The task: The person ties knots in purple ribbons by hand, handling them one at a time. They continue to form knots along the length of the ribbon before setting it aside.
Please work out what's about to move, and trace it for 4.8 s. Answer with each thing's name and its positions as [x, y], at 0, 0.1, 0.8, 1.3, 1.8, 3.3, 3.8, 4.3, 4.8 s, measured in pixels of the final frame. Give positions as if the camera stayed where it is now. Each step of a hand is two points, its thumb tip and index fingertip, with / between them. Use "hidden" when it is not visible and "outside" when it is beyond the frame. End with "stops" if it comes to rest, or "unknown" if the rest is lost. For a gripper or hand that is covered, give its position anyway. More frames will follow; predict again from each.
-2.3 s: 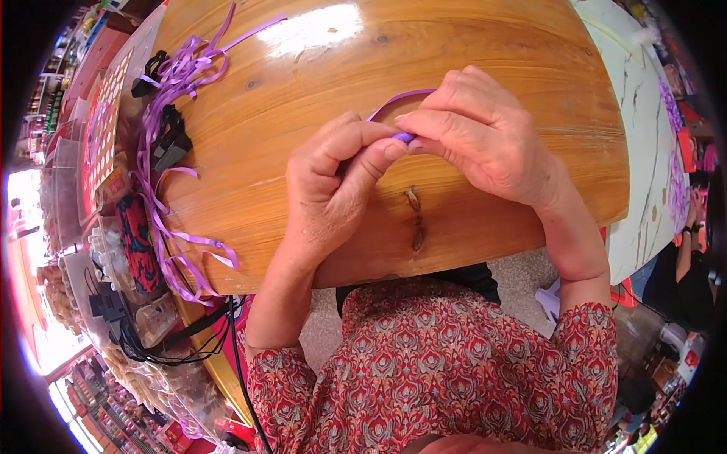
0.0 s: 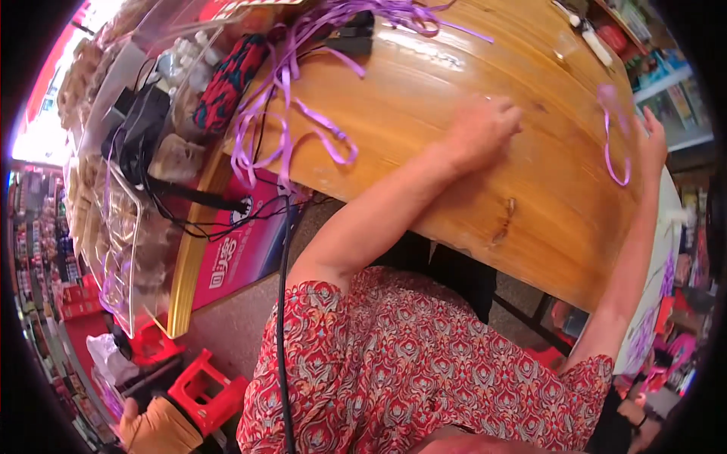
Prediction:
purple ribbon: [324, 123] [324, 123] [321, 132] [494, 80] [544, 126] [493, 106] [502, 106] [511, 102] [503, 102]
left hand: [518, 131]/[512, 124] [514, 136]/[507, 131] [515, 155]/[515, 150] [520, 153]/[521, 151] [520, 113]/[527, 98] [536, 145]/[537, 134] [539, 140]/[543, 128] [526, 142]/[525, 139] [528, 149]/[527, 145]
right hand: [647, 114]/[647, 104] [595, 107]/[594, 94] [340, 139]/[344, 127] [549, 44]/[531, 37] [559, 120]/[552, 100] [549, 155]/[548, 137] [549, 153]/[545, 138] [563, 152]/[566, 134] [552, 164]/[549, 150]

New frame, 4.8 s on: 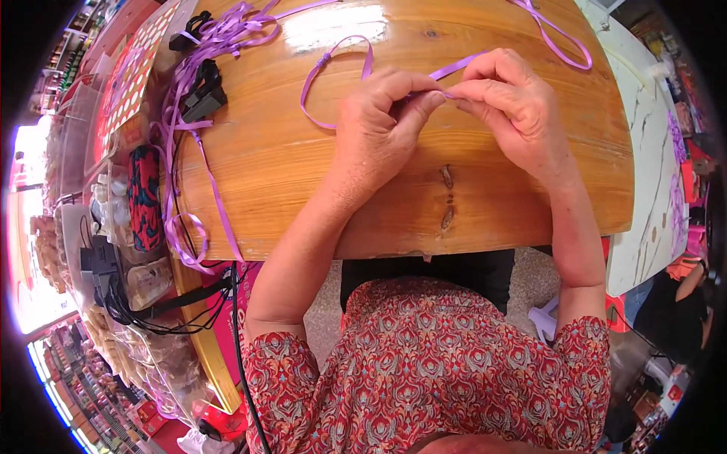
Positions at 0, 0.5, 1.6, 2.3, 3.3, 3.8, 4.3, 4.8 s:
purple ribbon: [367, 62] [342, 58] [362, 70] [364, 75] [366, 74] [373, 73] [374, 73] [364, 75]
left hand: [434, 97]/[432, 91] [423, 86]/[419, 71] [433, 100]/[433, 94] [431, 107]/[428, 103] [426, 96]/[429, 90] unknown
right hand: [475, 97]/[458, 85] [481, 96]/[448, 72] [449, 106]/[438, 84] [473, 108]/[465, 87] [457, 96]/[437, 92] [467, 97]/[466, 84] [479, 110]/[485, 105] [496, 109]/[489, 88]

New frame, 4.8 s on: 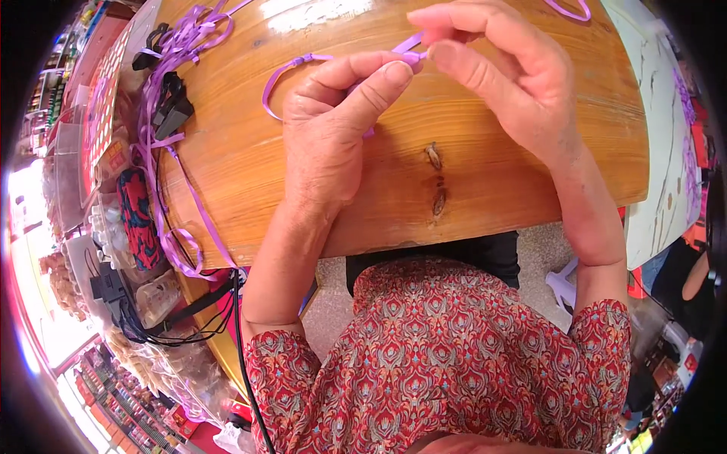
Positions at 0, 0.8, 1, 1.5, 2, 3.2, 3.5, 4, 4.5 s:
purple ribbon: [307, 58] [401, 53] [402, 52] [391, 59] [394, 60] [370, 138] [369, 135] [371, 135] [376, 140]
left hand: [404, 73]/[409, 60] [375, 63]/[376, 63] [374, 59]/[378, 58] [406, 82]/[402, 81] [407, 74]/[403, 49] [393, 64]/[389, 60] [394, 64]/[391, 61] [394, 75]/[397, 71] [402, 82]/[402, 75]
right hand: [485, 76]/[471, 49] [471, 52]/[456, 30] [480, 35]/[467, 5] [442, 79]/[447, 65] [474, 21]/[471, 8] [440, 67]/[419, 51] [450, 52]/[434, 20] [428, 79]/[413, 48] [434, 80]/[430, 65]

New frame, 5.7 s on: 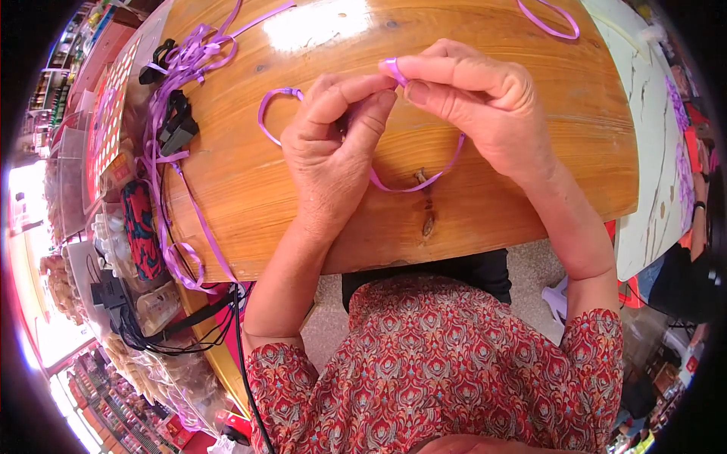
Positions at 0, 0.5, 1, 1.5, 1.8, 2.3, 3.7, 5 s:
left hand: [388, 100]/[388, 80] [390, 97]/[387, 90] [389, 108]/[392, 99] [415, 132]/[413, 121] [402, 112]/[396, 106] [403, 111]/[395, 101] [390, 114]/[388, 99] [392, 111]/[388, 99]
right hand: [415, 92]/[394, 67] [410, 95]/[395, 72] [423, 106]/[396, 85] [461, 122]/[439, 84] [446, 107]/[445, 78] [441, 109]/[436, 94] [443, 106]/[428, 83] [443, 122]/[435, 110]

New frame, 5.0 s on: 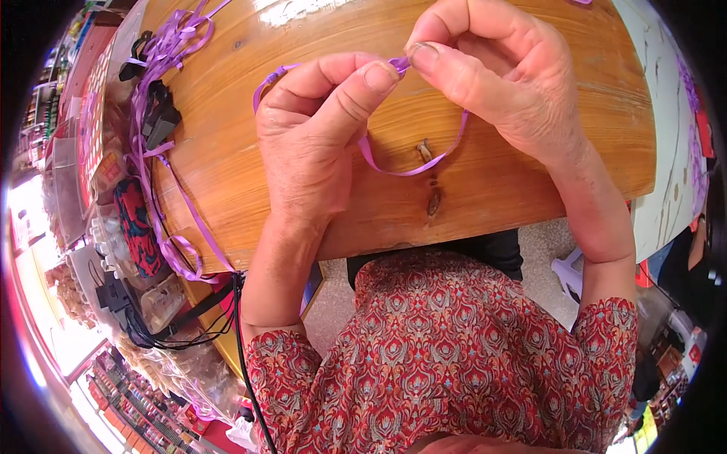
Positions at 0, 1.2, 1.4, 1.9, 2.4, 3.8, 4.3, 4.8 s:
purple ribbon: [366, 145] [348, 133] [341, 156] [340, 96] [357, 92] [456, 41] outside [530, 15]
left hand: [382, 76]/[376, 63] [362, 68]/[355, 64] [332, 49]/[327, 31] [255, 53]/[250, 48] [290, 57]/[290, 52] [337, 49]/[326, 51] [172, 131]/[171, 135] [350, 11]/outside
right hand: [444, 86]/[434, 72] [448, 62]/[446, 47] [451, 28]/[451, 10] [456, 3]/outside [426, 31]/[415, 5] outside unknown

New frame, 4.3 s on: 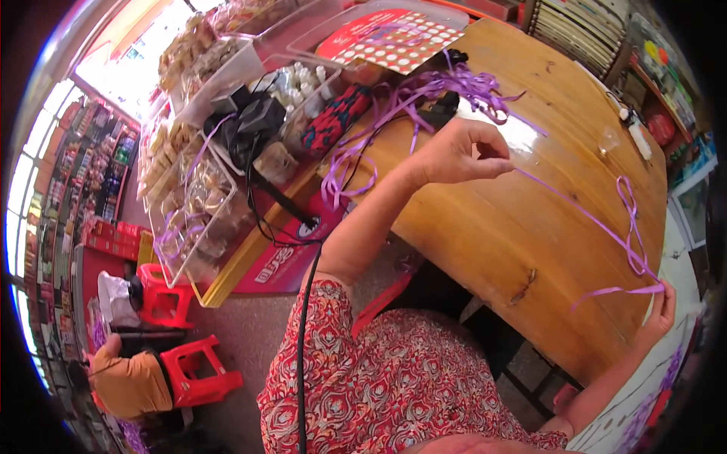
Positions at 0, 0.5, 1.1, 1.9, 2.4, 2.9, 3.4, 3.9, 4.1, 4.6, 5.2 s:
purple ribbon: [596, 221] [607, 257] [599, 266] [587, 172] [575, 181] [573, 192] [578, 184] [563, 218] [566, 214] [570, 217] [573, 223]
left hand: [506, 163]/[501, 161] [580, 215]/[580, 199] [602, 235]/[596, 232] [531, 146]/[526, 146] [516, 160]/[514, 156] [484, 150]/[482, 146] [470, 109]/[474, 113] [545, 157]/[543, 160] [560, 185]/[563, 187] [564, 219]/[565, 217] [572, 233]/[573, 227]
right hand: [661, 291]/[662, 283] [637, 256]/[637, 247] [621, 249]/[622, 237] [678, 265]/[677, 253] unknown

